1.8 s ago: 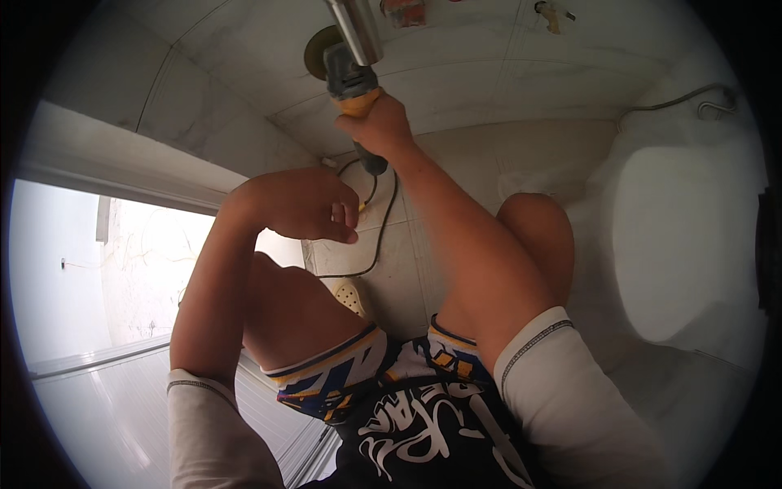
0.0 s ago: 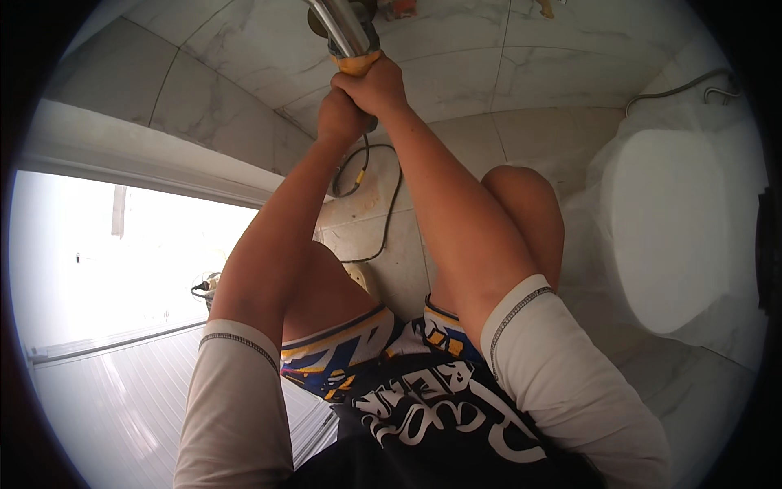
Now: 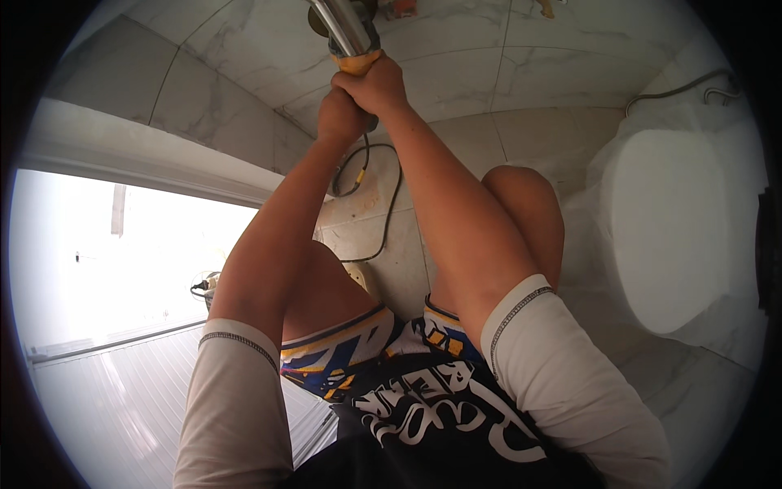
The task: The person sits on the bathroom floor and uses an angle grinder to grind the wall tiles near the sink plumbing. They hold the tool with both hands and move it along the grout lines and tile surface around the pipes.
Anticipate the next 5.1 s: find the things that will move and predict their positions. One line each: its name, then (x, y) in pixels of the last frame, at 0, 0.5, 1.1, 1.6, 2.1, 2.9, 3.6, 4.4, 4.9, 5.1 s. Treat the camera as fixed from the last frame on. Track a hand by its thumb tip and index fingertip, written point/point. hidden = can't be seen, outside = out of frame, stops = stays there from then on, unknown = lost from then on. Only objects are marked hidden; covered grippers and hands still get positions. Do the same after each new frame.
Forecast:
yellow and gray corded angle grinder: (357, 64) (358, 59) (361, 55) (362, 53) (362, 53) (366, 51) (369, 52) (341, 70) (339, 70) (341, 63)
left hand: (371, 104)/(350, 94) (369, 99)/(354, 89) (370, 94)/(357, 83) (369, 92)/(359, 83) (373, 93)/(358, 82) (374, 90)/(364, 80) (375, 92)/(366, 81) (373, 107)/(346, 92) (373, 103)/(345, 89) (370, 92)/(343, 82)

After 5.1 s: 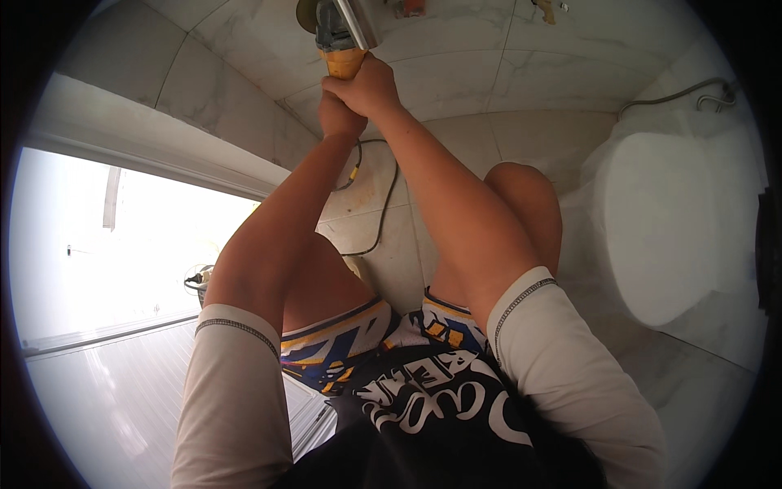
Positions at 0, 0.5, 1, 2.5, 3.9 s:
yellow and gray corded angle grinder: (343, 61) (348, 50) (353, 47) (373, 29) (380, 25)
left hand: (370, 91)/(343, 81) (369, 84)/(343, 70) (371, 78)/(344, 63) (377, 78)/(350, 56) (362, 73)/(343, 55)
right hand: (323, 83)/(351, 64) (326, 68)/(355, 57) (329, 62)/(360, 53) (334, 49)/(368, 43) (329, 48)/(362, 45)

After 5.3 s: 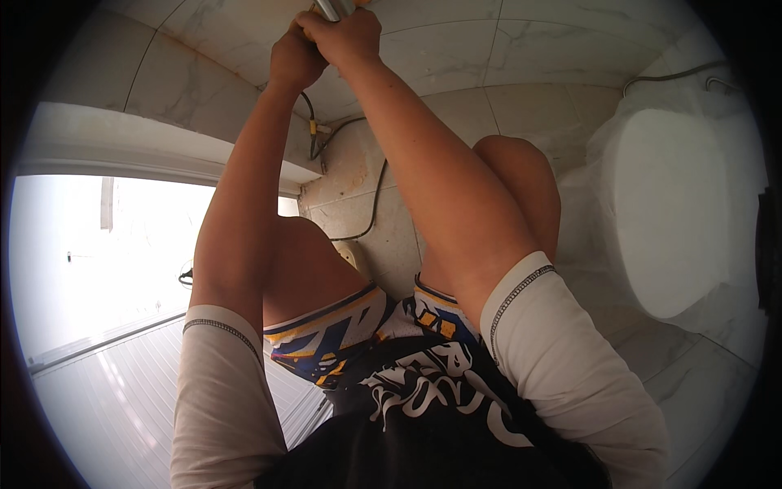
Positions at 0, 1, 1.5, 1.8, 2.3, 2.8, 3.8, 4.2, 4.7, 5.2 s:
yellow and gray corded angle grinder: hidden hidden (321, 15) (315, 25) (362, 92) (415, 96) (434, 98) (432, 97) (437, 62) (418, 46)
left hand: (334, 47)/(308, 23) (330, 44)/(307, 25) (342, 51)/(315, 34) (342, 61)/(314, 52) (378, 166)/(352, 148) outside outside outside (394, 126)/(381, 107) (422, 95)/(399, 71)
right hand: (300, 13)/(329, 15) (299, 10)/(327, 16) (303, 18)/(332, 18) (293, 52)/(327, 40) (334, 115)/(367, 98) (388, 110)/(417, 105) (409, 105)/(437, 105) (407, 104)/(435, 104) (407, 69)/(436, 73) (391, 55)/(424, 56)

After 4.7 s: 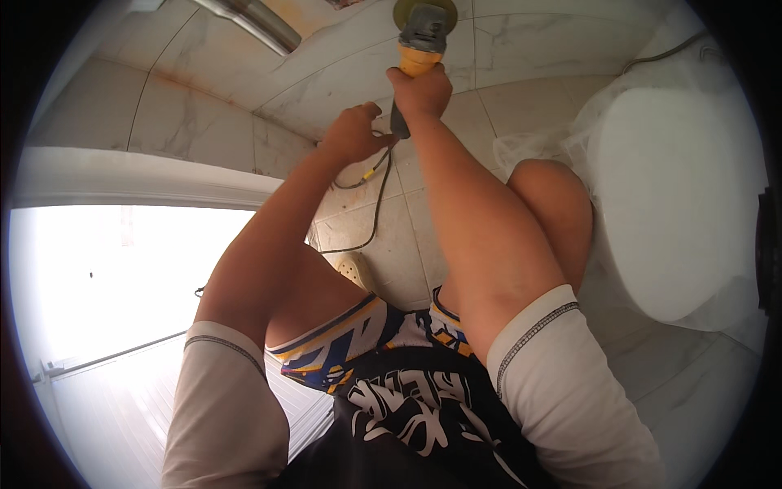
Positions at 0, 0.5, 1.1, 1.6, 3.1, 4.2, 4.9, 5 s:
yellow and gray corded angle grinder: (419, 60) (395, 47) (388, 45) (388, 47) (390, 50) (386, 46) stops
left hand: (386, 130)/(372, 113) (409, 96)/(384, 75) (401, 85)/(379, 70) (399, 86)/(374, 69) (392, 85)/(374, 71) stops
right hand: (390, 72)/(421, 72) (368, 60)/(403, 56) (361, 57)/(398, 52) stops

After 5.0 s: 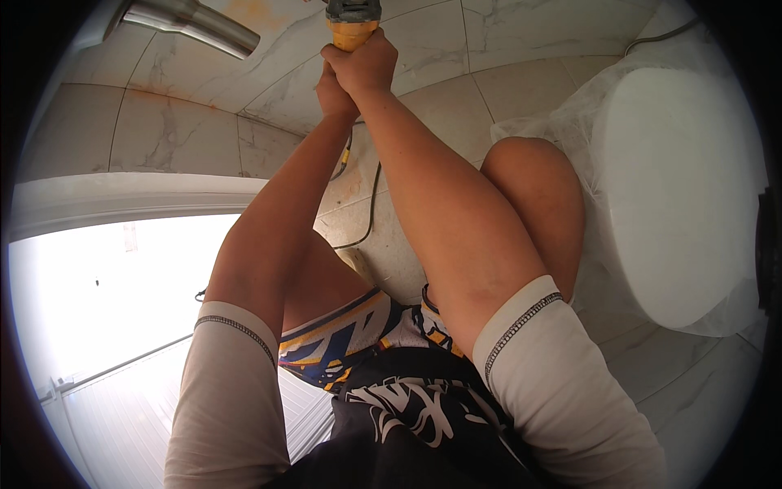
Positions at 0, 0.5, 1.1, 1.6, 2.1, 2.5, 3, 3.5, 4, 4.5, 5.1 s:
yellow and gray corded angle grinder: (352, 34) (353, 34) (357, 33) (380, 48) (419, 64) (416, 63) (413, 62) (411, 61) (408, 60) (395, 61) (385, 63)
left hand: (368, 67)/(342, 59) (371, 68)/(343, 58) (377, 65)/(349, 58) (385, 89)/(362, 79) outside/(301, 0) outside/(310, 1) outside/(311, 1) outside outside (284, 6)/(291, 1) (295, 10)/(283, 12)
right hand: (323, 52)/(359, 37) (325, 52)/(359, 37) (329, 53)/(364, 37) (348, 60)/(383, 54) (387, 70)/(420, 73) (383, 69)/(416, 71) (381, 68)/(413, 72) (380, 70)/(412, 71) (376, 69)/(408, 70) (366, 72)/(398, 69) (359, 73)/(391, 66)

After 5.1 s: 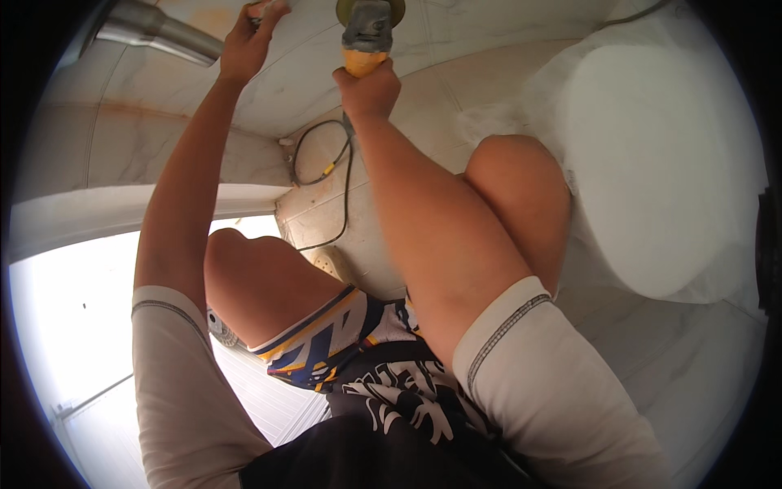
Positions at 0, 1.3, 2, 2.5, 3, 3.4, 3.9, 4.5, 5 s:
yellow and gray corded angle grinder: (364, 61) (327, 60) (327, 60) (327, 59) (327, 57) (326, 58) (318, 58) stops
left hand: (278, 7)/(264, 9) (334, 103)/(314, 88) (338, 103)/(318, 89) (338, 103)/(317, 90) (337, 101)/(316, 88) (335, 101)/(314, 89) (325, 104)/(304, 92) stops
right hand: (338, 72)/(370, 64) (301, 75)/(333, 60) (302, 76)/(335, 59) (300, 75)/(333, 58) (299, 75)/(332, 58) (298, 73)/(329, 57) (290, 75)/(321, 58) stops

